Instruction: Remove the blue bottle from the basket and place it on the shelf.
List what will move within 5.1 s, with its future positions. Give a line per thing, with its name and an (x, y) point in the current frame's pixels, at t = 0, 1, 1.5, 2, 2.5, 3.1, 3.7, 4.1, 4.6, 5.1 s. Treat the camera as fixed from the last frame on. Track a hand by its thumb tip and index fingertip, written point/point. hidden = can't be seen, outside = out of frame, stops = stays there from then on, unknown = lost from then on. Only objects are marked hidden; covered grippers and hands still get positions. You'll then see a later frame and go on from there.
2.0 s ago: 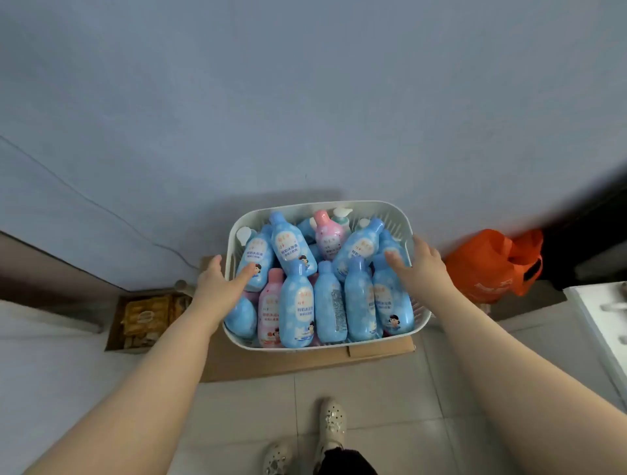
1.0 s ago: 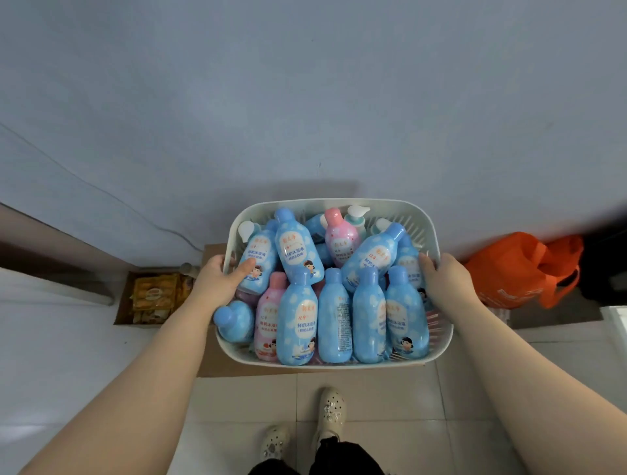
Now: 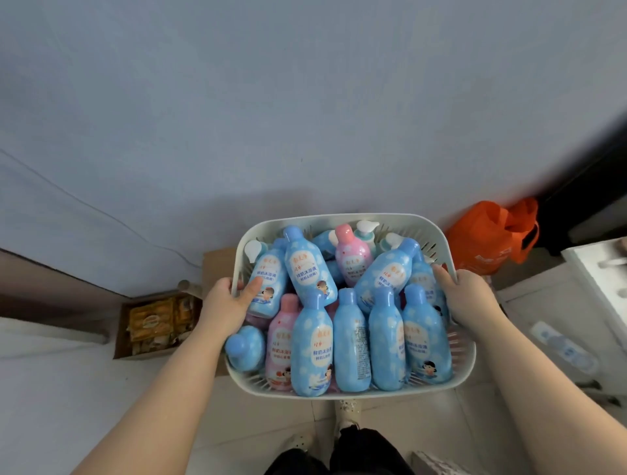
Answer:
white plastic basket: (350, 306) outside outside hidden hidden hidden hidden outside outside outside
left hand: (260, 276)/(248, 285) (354, 419)/(345, 435) outside outside outside outside outside outside outside outside
right hand: (432, 265)/(439, 291) outside outside unknown

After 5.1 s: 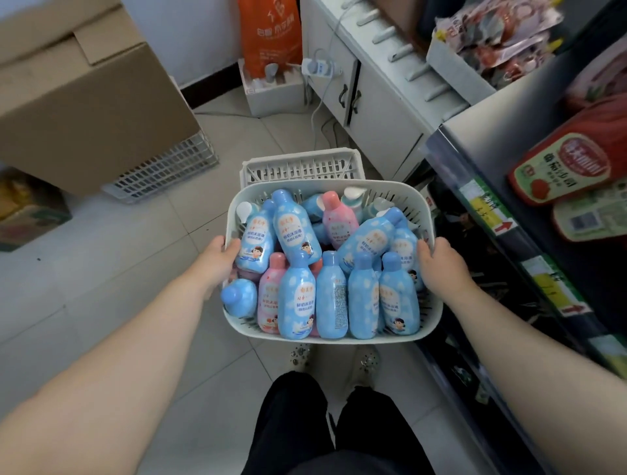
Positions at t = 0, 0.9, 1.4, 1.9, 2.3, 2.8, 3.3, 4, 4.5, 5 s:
white plastic basket: (331, 261) (349, 214) stops
blue bottle: (297, 299) (303, 291) (314, 230) (469, 61) outside outside outside outside outside outside
blue bottle: (399, 297) (395, 294) (435, 265) outside hidden hidden hidden hidden hidden hidden
left hand: (238, 238)/(242, 244) (309, 281)/(287, 264) (318, 236)/(309, 200) outside unknown
right hand: (420, 240)/(427, 252) (382, 287)/(401, 267) (434, 254)/(467, 231) outside unknown

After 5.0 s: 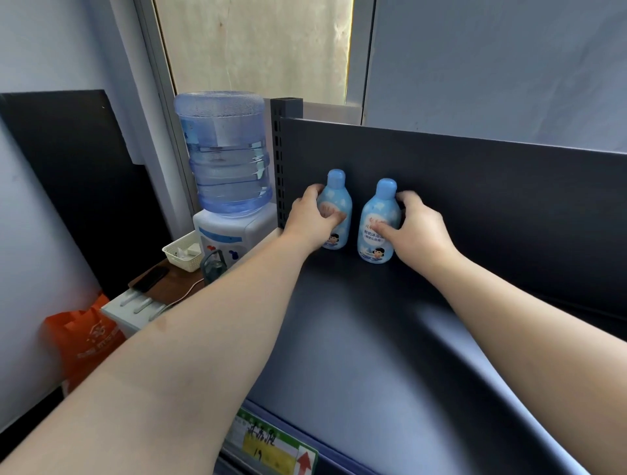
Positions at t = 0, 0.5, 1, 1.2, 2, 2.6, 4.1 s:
blue bottle: outside outside outside outside outside outside (290, 318)
blue bottle: outside outside outside outside outside outside (371, 324)
left hand: (345, 213)/(324, 187) (313, 206)/(286, 176) outside outside outside outside (337, 282)/(309, 245)
right hand: (375, 219)/(396, 191) (353, 217)/(375, 189) outside outside outside outside (344, 312)/(368, 274)

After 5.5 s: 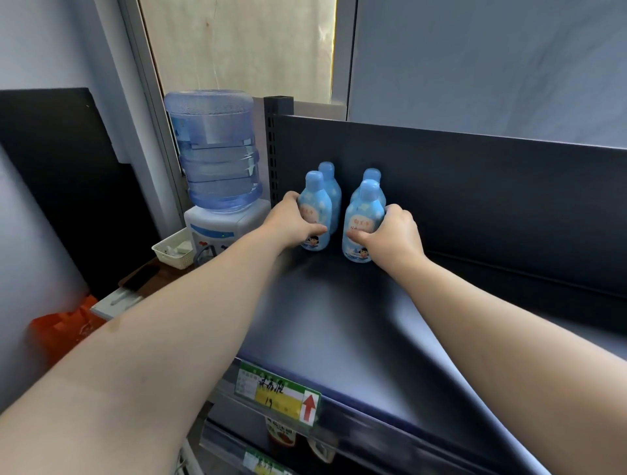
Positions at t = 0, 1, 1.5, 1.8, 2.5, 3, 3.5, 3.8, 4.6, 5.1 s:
blue bottle: (363, 223) (369, 210) stops
blue bottle: outside outside outside outside outside outside (29, 435) (172, 277) (307, 228) (305, 225)
blue bottle: outside outside outside outside outside outside (169, 447) (294, 293) (356, 238) (356, 234)
left hand: (326, 228)/(305, 205) (106, 391)/(77, 337) outside outside outside outside (7, 437)/(69, 374) (184, 266)/(178, 256) (313, 230)/(310, 208) (301, 237)/(276, 198)
right hand: (349, 229)/(377, 220) (142, 378)/(183, 290) outside outside outside outside outside/(116, 435) (261, 314)/(259, 286) (344, 248)/(358, 217) (343, 247)/(373, 198)

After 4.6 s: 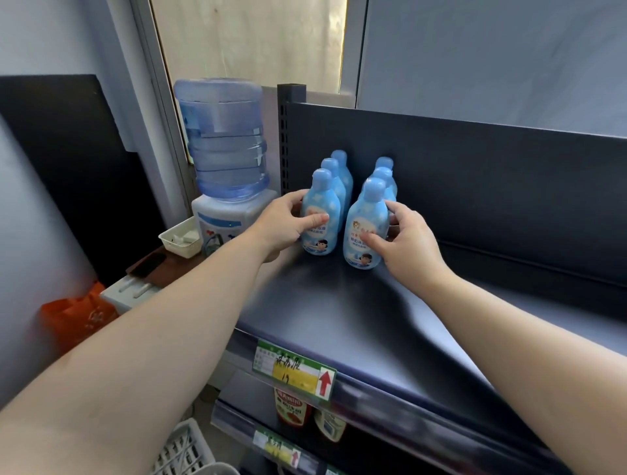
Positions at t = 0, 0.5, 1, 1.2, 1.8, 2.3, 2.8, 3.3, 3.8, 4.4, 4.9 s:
blue bottle: (366, 226) (367, 222) (376, 208) stops
blue bottle: outside outside outside outside outside outside outside outside outside (226, 272) (303, 223)
blue bottle: outside outside outside outside outside outside outside outside (174, 463) (316, 263) (356, 235)
left hand: (326, 217)/(324, 195) (315, 223)/(290, 184) (104, 453)/(68, 383) outside outside outside outside outside outside (252, 278)/(200, 239) (322, 230)/(291, 203)
right hand: (358, 234)/(371, 204) (358, 232)/(388, 185) outside/(152, 368) outside outside outside outside outside outside/(149, 440) (281, 289)/(312, 226) (336, 246)/(364, 213)

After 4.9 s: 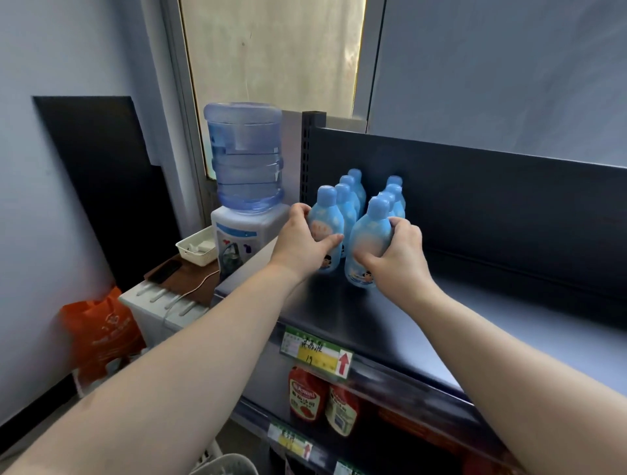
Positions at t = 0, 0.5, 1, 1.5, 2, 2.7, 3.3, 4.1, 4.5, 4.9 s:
blue bottle: (369, 243) (366, 246) (370, 244) (382, 237) stops
blue bottle: outside outside outside outside outside outside outside outside outside (123, 427)
blue bottle: outside outside outside outside outside outside outside outside outside (205, 463)
left hand: (342, 235)/(315, 212) (345, 240)/(320, 215) (341, 242)/(311, 210) (235, 335)/(204, 278) outside outside outside outside outside (133, 428)/(105, 393)
right hand: (354, 248)/(378, 221) (355, 250)/(381, 223) (352, 251)/(392, 209) (230, 360)/(260, 286) outside/(167, 468) outside outside outside outside (186, 447)/(213, 408)

